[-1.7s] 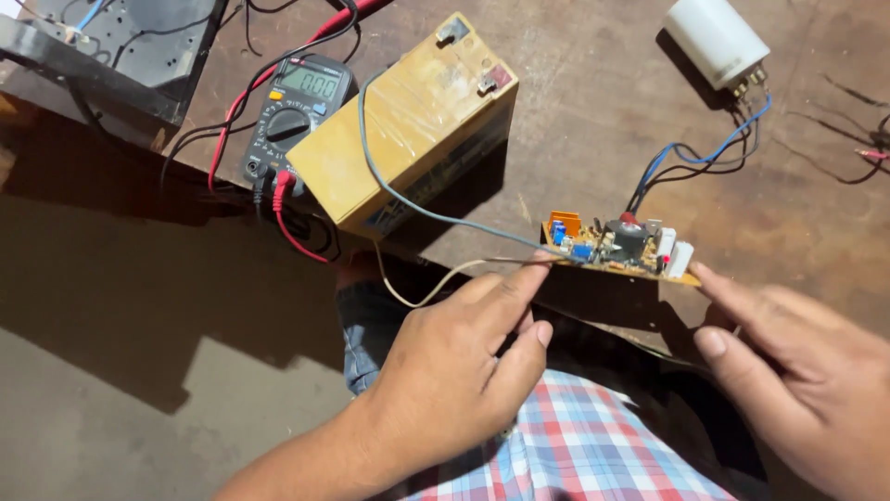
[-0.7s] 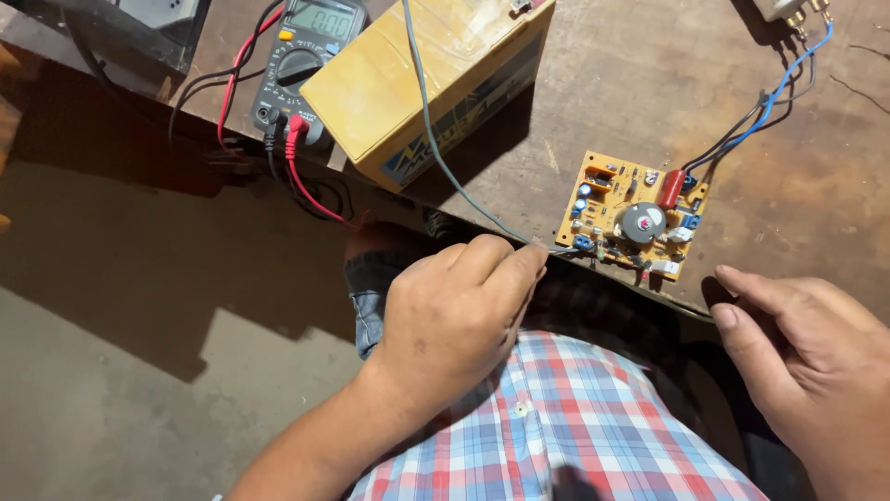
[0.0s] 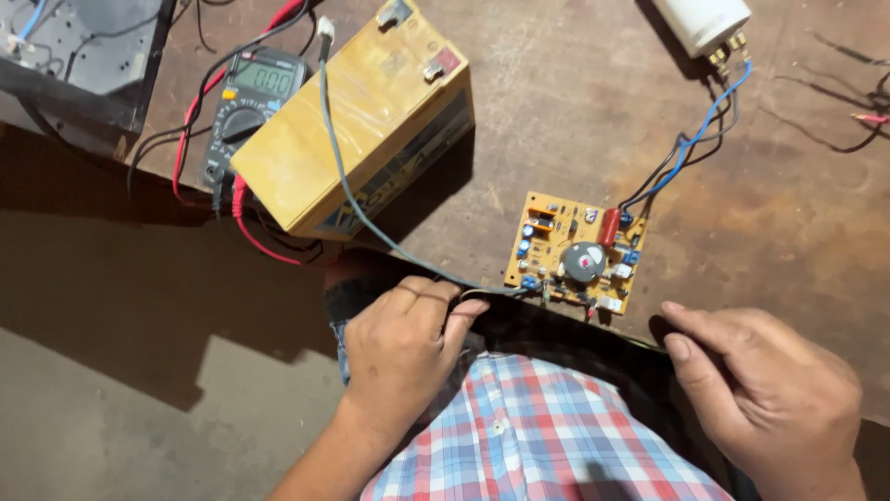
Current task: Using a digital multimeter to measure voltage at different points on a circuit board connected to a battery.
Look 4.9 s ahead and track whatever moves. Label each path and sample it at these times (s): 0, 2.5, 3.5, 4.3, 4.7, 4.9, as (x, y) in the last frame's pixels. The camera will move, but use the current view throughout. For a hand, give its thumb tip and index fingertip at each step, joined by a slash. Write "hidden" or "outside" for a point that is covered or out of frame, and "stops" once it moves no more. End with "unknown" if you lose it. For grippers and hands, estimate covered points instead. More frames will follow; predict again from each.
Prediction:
right hand: (679, 331)/(669, 313) (738, 359)/(747, 274) (763, 360)/(762, 322) (720, 326)/(710, 292) (722, 350)/(706, 309) (761, 354)/(743, 315)

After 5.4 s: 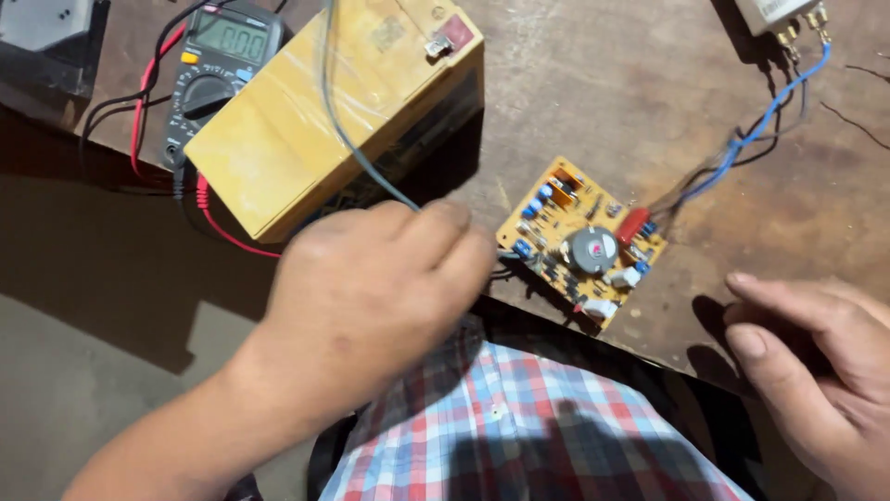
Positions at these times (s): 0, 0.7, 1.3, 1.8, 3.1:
orange circuit board with wires: (583, 244) (539, 244) (567, 245) (664, 175) (598, 216)
left hand: (452, 231)/(457, 252) (454, 194)/(417, 221) (469, 244)/(442, 276) (588, 153)/(539, 170) (511, 291)/(508, 269)
right hand: (739, 339)/(735, 283) (717, 388)/(698, 334) (713, 336)/(710, 298) (537, 402)/(548, 293) (801, 385)/(765, 344)

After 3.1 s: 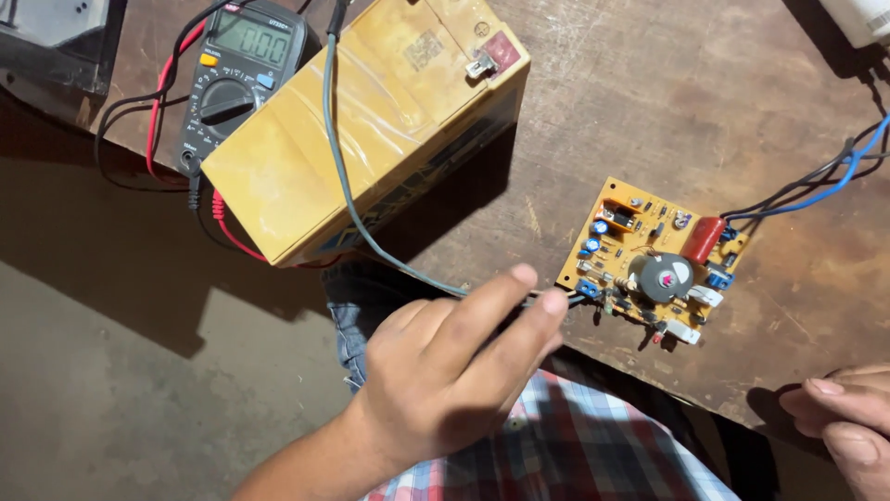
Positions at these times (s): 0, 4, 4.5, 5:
left hand: (553, 331)/(554, 311) (380, 318)/(364, 304) (375, 323)/(362, 305) (376, 322)/(365, 313)
right hand: (846, 434)/(806, 386) (765, 482)/(729, 423) (887, 422)/(749, 409) (835, 474)/(849, 369)

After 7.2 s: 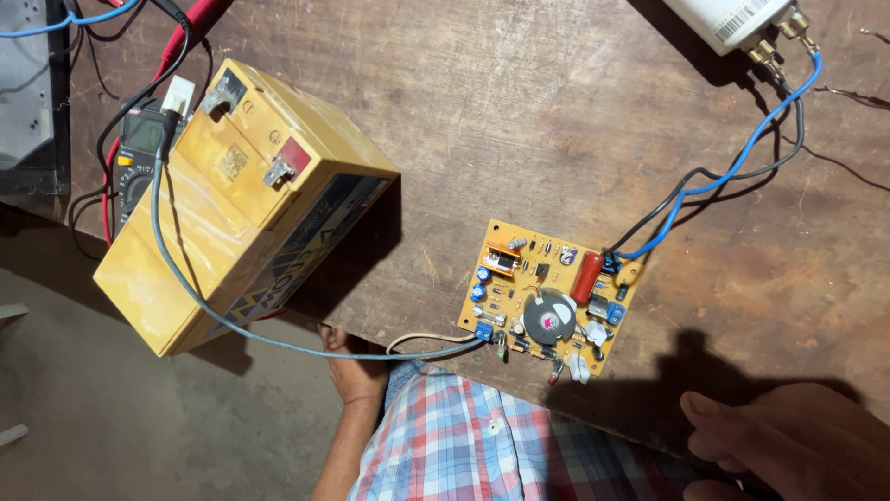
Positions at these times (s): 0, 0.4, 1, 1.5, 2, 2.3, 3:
left hand: (373, 342)/(351, 336) (373, 342)/(351, 332) (374, 344)/(352, 327) (374, 334)/(353, 313) (375, 317)/(346, 291) (393, 305)/(381, 288) (403, 327)/(405, 334)
right hand: (682, 480)/(698, 389) (675, 475)/(696, 395) (679, 479)/(696, 395) (691, 466)/(700, 399) (735, 427)/(731, 350) unknown

